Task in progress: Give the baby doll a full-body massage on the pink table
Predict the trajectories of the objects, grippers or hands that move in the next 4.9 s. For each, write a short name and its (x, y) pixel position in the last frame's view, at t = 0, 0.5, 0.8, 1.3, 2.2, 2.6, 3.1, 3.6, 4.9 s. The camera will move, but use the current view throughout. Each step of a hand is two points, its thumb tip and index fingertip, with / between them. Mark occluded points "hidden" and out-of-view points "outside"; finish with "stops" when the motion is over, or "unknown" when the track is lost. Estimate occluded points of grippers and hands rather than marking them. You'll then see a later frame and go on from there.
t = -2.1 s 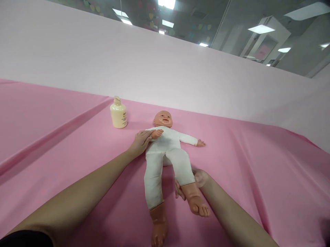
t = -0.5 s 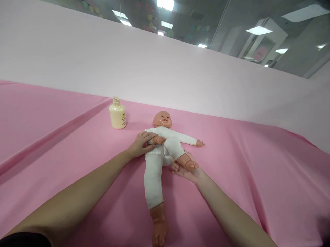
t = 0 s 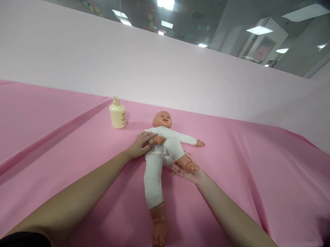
left hand: (152, 144)/(158, 135) (150, 141)/(156, 135) (149, 139)/(153, 138) (148, 140)/(155, 136) (149, 137)/(154, 132) (150, 136)/(153, 134) (149, 140)/(155, 133) (149, 143)/(156, 136) (133, 133)/(123, 118)
right hand: (183, 151)/(176, 161) (182, 171)/(168, 177) (185, 178)/(169, 182) (184, 159)/(172, 170) (181, 158)/(170, 169) (184, 169)/(167, 178) (186, 147)/(180, 161) (184, 148)/(178, 162) (187, 150)/(176, 163)

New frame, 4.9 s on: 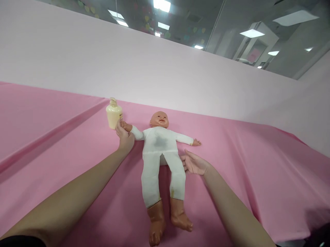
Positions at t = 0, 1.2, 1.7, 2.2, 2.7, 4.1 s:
left hand: (131, 134)/(121, 119) (130, 129)/(134, 124) (127, 127)/(131, 126) (125, 127)/(126, 124) (127, 128)/(124, 123) (134, 133)/(130, 129)
right hand: (184, 149)/(173, 162) (198, 145)/(199, 141) (200, 144)/(196, 140) (197, 144)/(194, 141) (194, 145)/(196, 138) (198, 140)/(197, 141)

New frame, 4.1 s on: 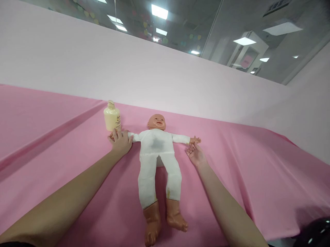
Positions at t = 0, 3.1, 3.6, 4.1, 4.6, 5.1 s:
left hand: (131, 135)/(128, 131) (146, 158)/(153, 153) (148, 163)/(153, 155) unknown
right hand: (195, 142)/(193, 143) (170, 154)/(166, 148) (184, 146)/(186, 137) (177, 150)/(176, 143) (171, 155)/(168, 148) (182, 147)/(182, 139)

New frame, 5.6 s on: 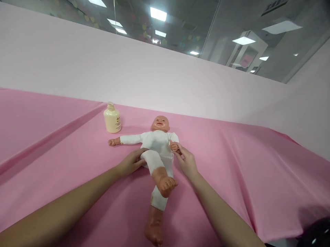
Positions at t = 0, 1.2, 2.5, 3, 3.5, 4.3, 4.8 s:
right hand: (176, 151)/(173, 144) (182, 146)/(184, 137) (169, 155)/(166, 149) (177, 151)/(175, 142) (179, 148)/(180, 139) (171, 154)/(167, 148) (170, 155)/(167, 147)

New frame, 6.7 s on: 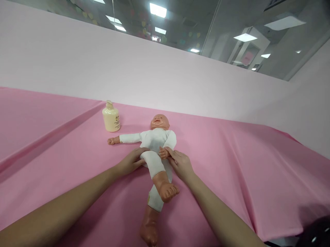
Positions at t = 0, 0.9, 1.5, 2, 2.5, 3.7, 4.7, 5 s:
right hand: (169, 156)/(165, 148) (176, 151)/(175, 142) (170, 156)/(167, 148) (171, 156)/(166, 148) (177, 151)/(175, 142) (169, 156)/(166, 148) (174, 153)/(172, 143) (170, 155)/(167, 147)

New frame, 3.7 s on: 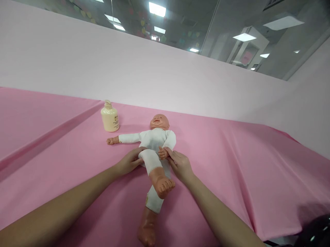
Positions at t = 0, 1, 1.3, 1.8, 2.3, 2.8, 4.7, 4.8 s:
right hand: (168, 156)/(165, 148) (173, 153)/(171, 143) (169, 155)/(166, 147) (170, 155)/(166, 146) (175, 151)/(173, 141) (168, 156)/(165, 148) (193, 142)/(198, 136) (195, 142)/(200, 137)

